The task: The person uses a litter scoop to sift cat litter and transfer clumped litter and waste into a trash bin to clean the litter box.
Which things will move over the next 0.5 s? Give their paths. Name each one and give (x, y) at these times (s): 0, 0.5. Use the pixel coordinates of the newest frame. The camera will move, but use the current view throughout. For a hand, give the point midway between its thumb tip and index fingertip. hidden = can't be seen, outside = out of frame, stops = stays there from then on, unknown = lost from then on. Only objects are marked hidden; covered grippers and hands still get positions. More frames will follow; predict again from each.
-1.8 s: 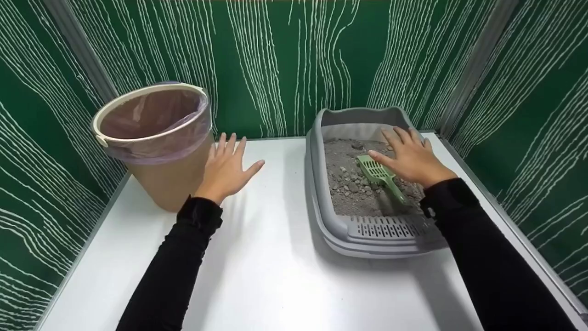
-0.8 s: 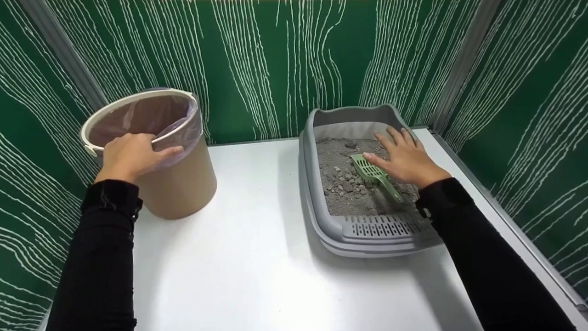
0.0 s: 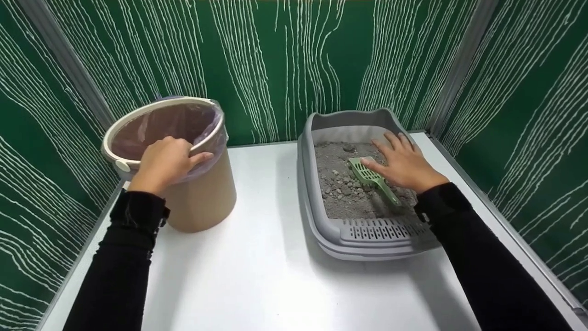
tan trash bin with purple liner: (175, 164) (200, 170)
left hand: (210, 161) (245, 169)

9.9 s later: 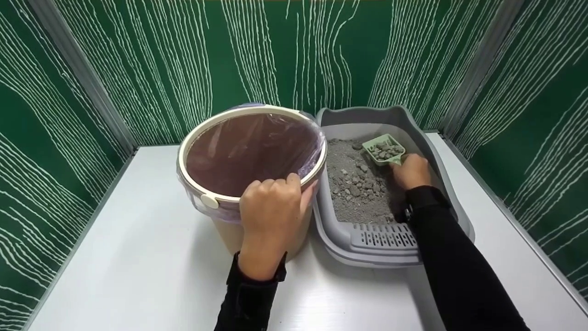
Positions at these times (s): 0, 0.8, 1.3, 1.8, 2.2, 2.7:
green slotted litter scoop: (385, 152) (386, 134) (378, 105) (309, 111) (286, 139) (279, 137)
right hand: (407, 162) (409, 146) (408, 116) (350, 119) (325, 141) (325, 133)

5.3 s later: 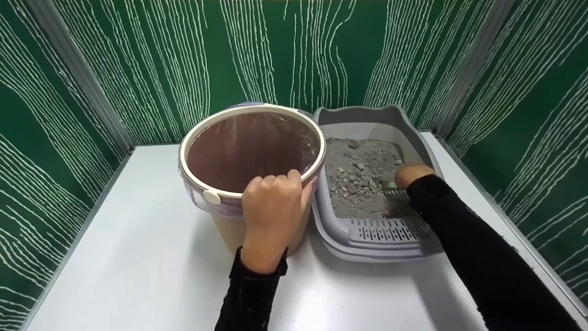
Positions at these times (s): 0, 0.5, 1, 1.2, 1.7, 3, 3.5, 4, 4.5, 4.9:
green slotted litter scoop: hidden hidden (385, 170) (386, 169) (389, 166) (380, 143) stops

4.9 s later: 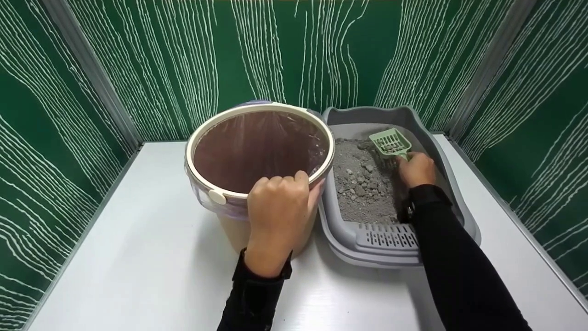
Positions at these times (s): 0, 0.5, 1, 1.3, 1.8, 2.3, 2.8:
green slotted litter scoop: (391, 144) (392, 144) (389, 143) (383, 134) (358, 90) (307, 116) (286, 131)
right hand: (415, 154) (413, 157) (410, 152) (408, 142) (389, 106) (345, 121) (327, 127)

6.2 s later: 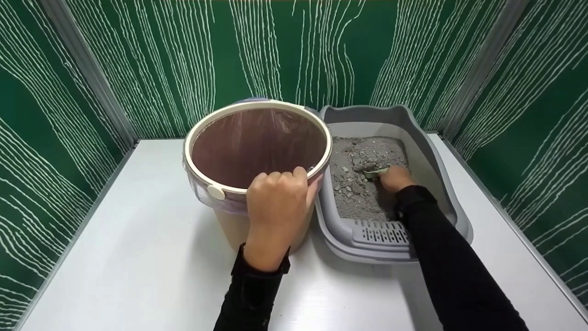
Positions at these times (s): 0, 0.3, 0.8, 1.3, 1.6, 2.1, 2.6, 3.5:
green slotted litter scoop: (373, 170) (375, 162) (383, 145) stops
right hand: (396, 177) (397, 169) (402, 155) (401, 158) (400, 157) (400, 163) (401, 161) (401, 157)

